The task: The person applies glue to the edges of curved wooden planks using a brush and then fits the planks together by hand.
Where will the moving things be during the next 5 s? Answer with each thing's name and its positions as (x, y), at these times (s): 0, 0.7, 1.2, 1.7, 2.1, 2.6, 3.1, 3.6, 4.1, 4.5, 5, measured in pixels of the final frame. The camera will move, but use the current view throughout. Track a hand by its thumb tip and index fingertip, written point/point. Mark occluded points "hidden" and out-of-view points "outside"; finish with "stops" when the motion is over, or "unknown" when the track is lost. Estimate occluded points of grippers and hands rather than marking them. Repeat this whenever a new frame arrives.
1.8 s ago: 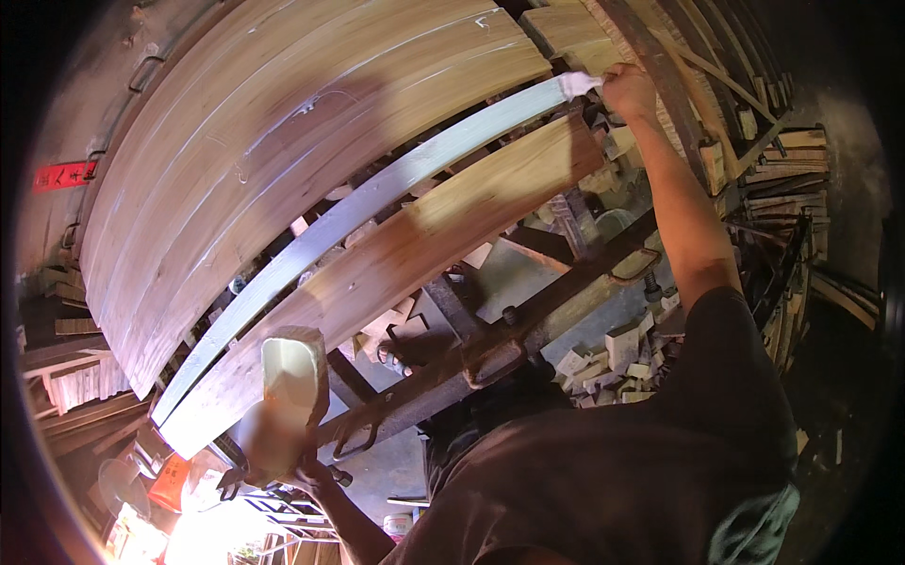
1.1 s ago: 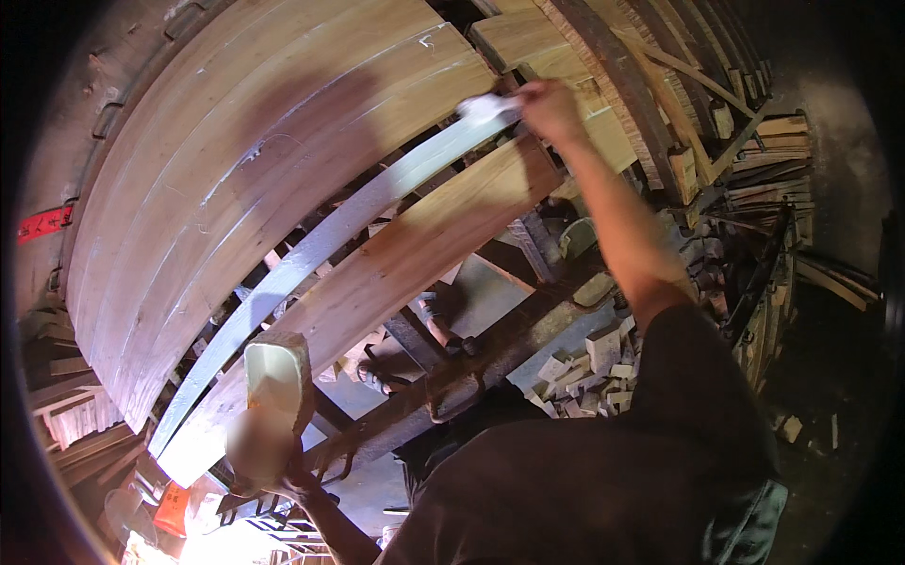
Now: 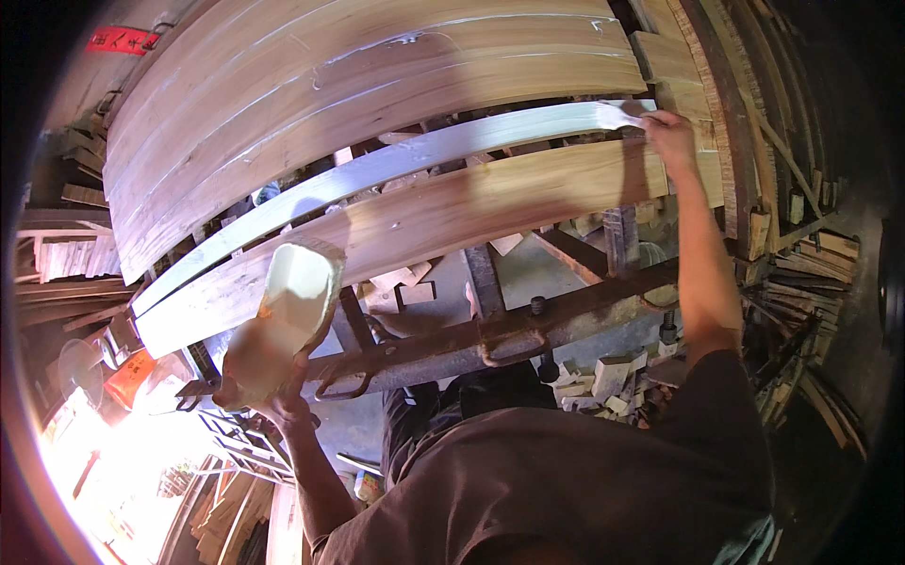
cut plastic glue jug: (283, 322) (188, 389) (198, 423) (171, 391) (160, 380) (156, 373) (157, 378) (130, 319) (139, 226) stops
small glue brush: (624, 117) (237, 235) (432, 127) (254, 207) (178, 269) (216, 236) (137, 302) (158, 277) (148, 212) stops
narrow curved wooden plank: (368, 171) (368, 171) (368, 171) (368, 171) (368, 171) (368, 171) (368, 171) (368, 171) (368, 171) (368, 171) (184, 269)
left hand: (293, 360)/(262, 353) (199, 412)/(184, 410) (213, 446)/(219, 440) (179, 411)/(166, 405) (167, 399)/(156, 394) (161, 389)/(148, 380) (162, 392)/(149, 385) (132, 340)/(120, 323) (143, 263)/(127, 246) (142, 294)/(147, 286) (147, 292)/(153, 291)
right hand: (640, 119)/(637, 118) (230, 238)/(234, 236) (419, 145)/(421, 149) (226, 231)/(231, 227) (165, 279)/(167, 279) (184, 257)/(189, 251) (125, 312)/(130, 313) (139, 310)/(138, 292) (219, 337)/(206, 320) (220, 324)/(213, 311) (200, 289)/(207, 273)

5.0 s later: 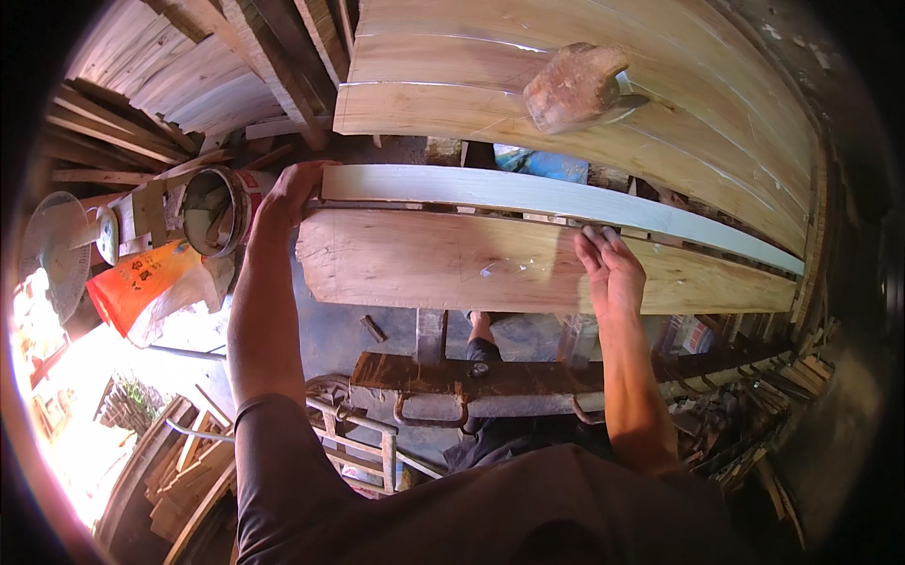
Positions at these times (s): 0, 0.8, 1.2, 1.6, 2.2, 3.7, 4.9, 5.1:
narrow curved wooden plank: (566, 198) (571, 190) (558, 198) (579, 182) (617, 158) (655, 196) (637, 210) (634, 210)
left hand: (330, 166)/(339, 171) (333, 168)/(345, 142) (305, 169)/(298, 154) (307, 150)/(307, 145) (404, 170)/(381, 151) (698, 186)/(684, 183) (702, 200)/(684, 197) (703, 200)/(684, 197)
right hand: (605, 245)/(599, 227) (594, 213)/(588, 199) (615, 221)/(613, 209) (626, 204)/(621, 196) (683, 303)/(684, 295) (786, 265)/(780, 266) stops

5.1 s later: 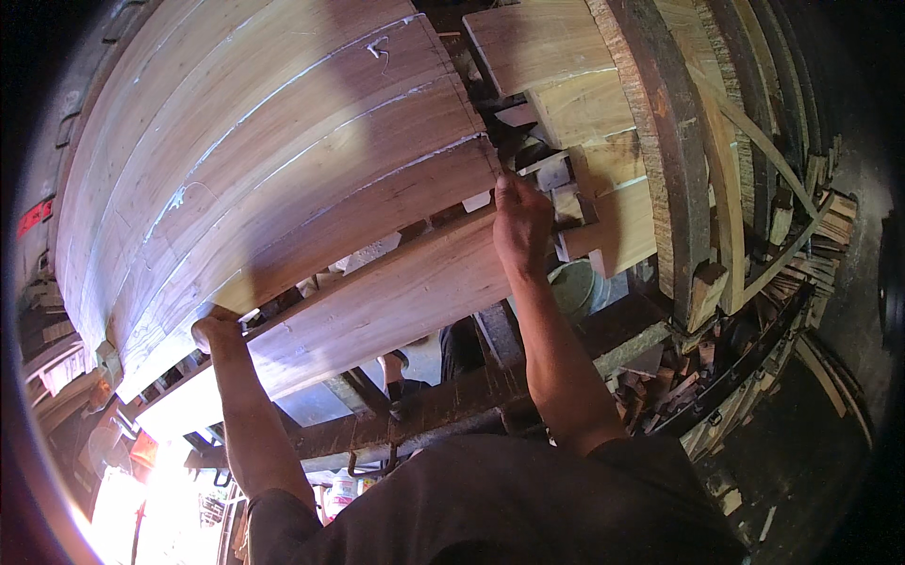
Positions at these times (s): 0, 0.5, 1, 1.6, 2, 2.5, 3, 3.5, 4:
cut plastic glue jug: (106, 370) (106, 370) (106, 370) (106, 370) (106, 370) (106, 370) (106, 370) (106, 370) (112, 389)
small glue brush: (106, 364) (106, 364) (106, 364) (106, 364) (106, 364) (106, 364) (106, 364) (106, 364) (111, 384)
narrow curved wooden plank: (269, 261) (261, 260) (252, 259) (245, 213) stops
wide curved wooden plank: (325, 335) (325, 335) (325, 335) (273, 339) (247, 382) (253, 381) (228, 381) (222, 399) (235, 400)
left hand: (203, 285)/(215, 276) (198, 282)/(209, 275) (194, 286)/(205, 280) (208, 321)/(198, 339) (201, 409)/(212, 400) (218, 397)/(222, 399) (214, 450)/(208, 446) (128, 409)/(114, 408) (119, 396)/(106, 396)
right hand: (504, 178)/(499, 185) (494, 180)/(494, 172) (498, 174)/(496, 185) (534, 138)/(530, 138) (598, 176)/(581, 165) (549, 216)/(562, 199) (248, 430)/(213, 422) (216, 410)/(213, 391) (222, 411)/(222, 396)

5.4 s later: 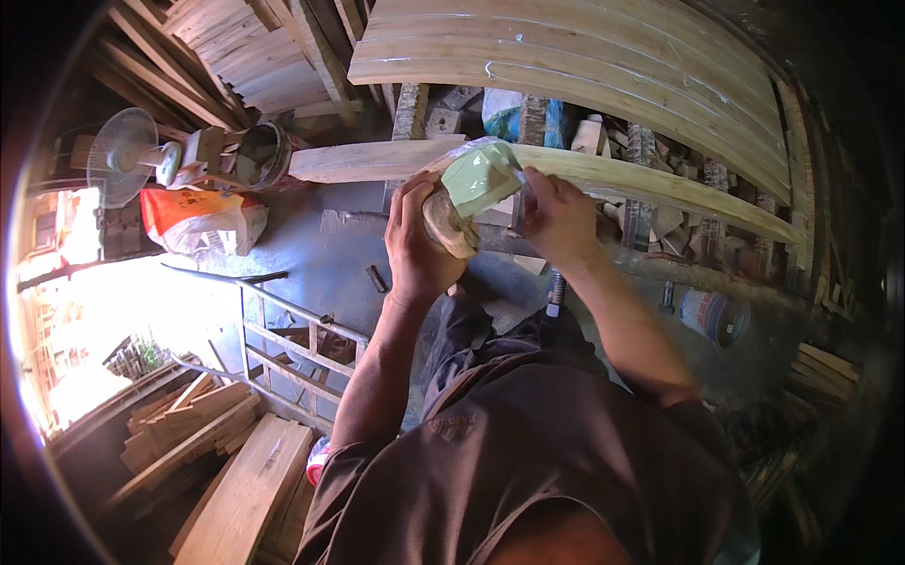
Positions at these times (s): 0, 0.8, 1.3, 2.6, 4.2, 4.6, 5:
cut plastic glue jug: (468, 191) (371, 163) (479, 140) (232, 197) (758, 231) (767, 216) (758, 204)
small glue brush: (506, 167) (457, 160) (645, 180) (366, 155) (717, 220) (757, 222) (778, 230)
left hand: (468, 221)/(437, 182) (383, 192)/(345, 155) (473, 173)/(443, 128) (247, 217)/(213, 212) (746, 245)/(758, 214) (760, 235)/(761, 202) (748, 224)/(755, 194)
right hand: (530, 193)/(526, 180) (504, 156)/(497, 161) (681, 192)/(676, 189) (391, 160)/(369, 151) (736, 226)/(731, 224) (779, 233)/(774, 232) (798, 243)/(795, 238)

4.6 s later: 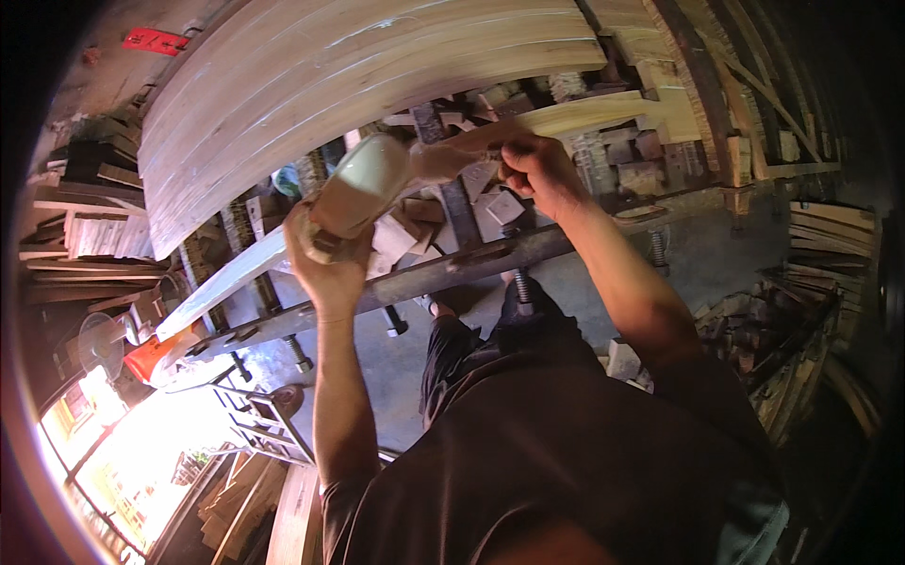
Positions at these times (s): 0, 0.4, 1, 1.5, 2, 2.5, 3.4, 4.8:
cut plastic glue jug: (356, 195) (338, 191) (266, 249) (200, 345) (227, 368) (283, 265) (347, 212) (304, 244)
small glue brush: (460, 158) (599, 108) (527, 120) (265, 251) (475, 144) (545, 121) (450, 165) (584, 125)
left hand: (376, 224)/(318, 198) (351, 223)/(298, 203) (283, 273)/(234, 267) (212, 358)/(185, 361) (242, 382)/(216, 384) (282, 306)/(251, 291) (369, 245)/(316, 231) (281, 291)/(259, 269)
right hand: (504, 147)/(495, 152) (637, 111)/(627, 106) (561, 114)/(557, 112) (289, 252)/(279, 244) (504, 154)/(505, 149) (574, 124)/(571, 125) (497, 160)/(491, 176) (595, 150)/(590, 136)

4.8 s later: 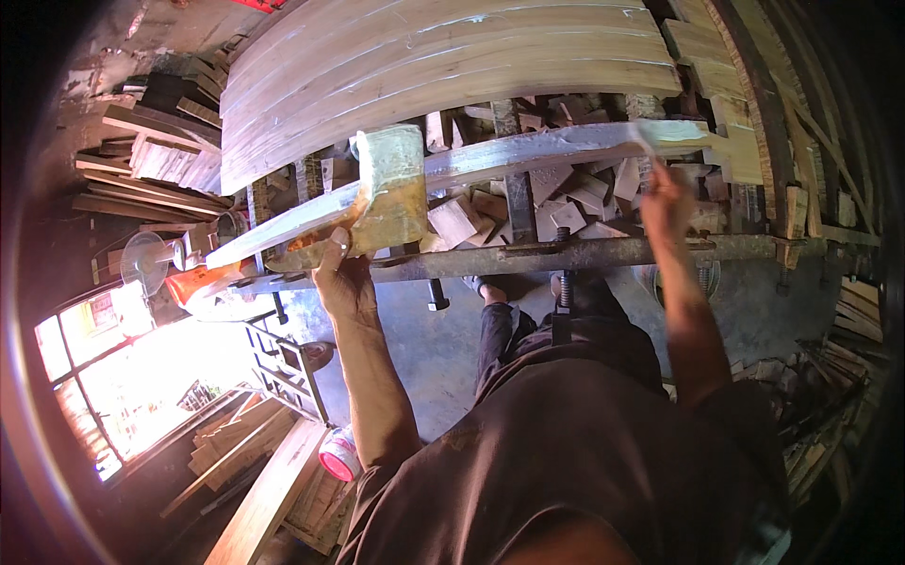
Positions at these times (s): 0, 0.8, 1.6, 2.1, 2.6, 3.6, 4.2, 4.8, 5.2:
cut plastic glue jug: (371, 201) (368, 240) (338, 284) (320, 284) (298, 307) (350, 244) (341, 245) (276, 277) (256, 304)
small glue brush: (646, 145) (597, 147) (716, 138) (446, 165) (501, 156) (724, 123) (709, 148) (412, 181) (457, 157)
left hand: (340, 235)/(324, 215) (345, 268)/(336, 261) (323, 312)/(320, 303) (308, 308)/(297, 298) (288, 327)/(291, 321) (334, 272)/(319, 259) (329, 271)/(303, 263) (264, 301)/(262, 293) (246, 325)/(250, 318)
right hand: (654, 171)/(651, 157) (627, 151)/(622, 146) (736, 137)/(736, 138) (463, 156)/(463, 156) (509, 145)/(508, 147) (749, 129)/(749, 131) (731, 147)/(731, 152) (427, 177)/(429, 175) (477, 154)/(478, 157)

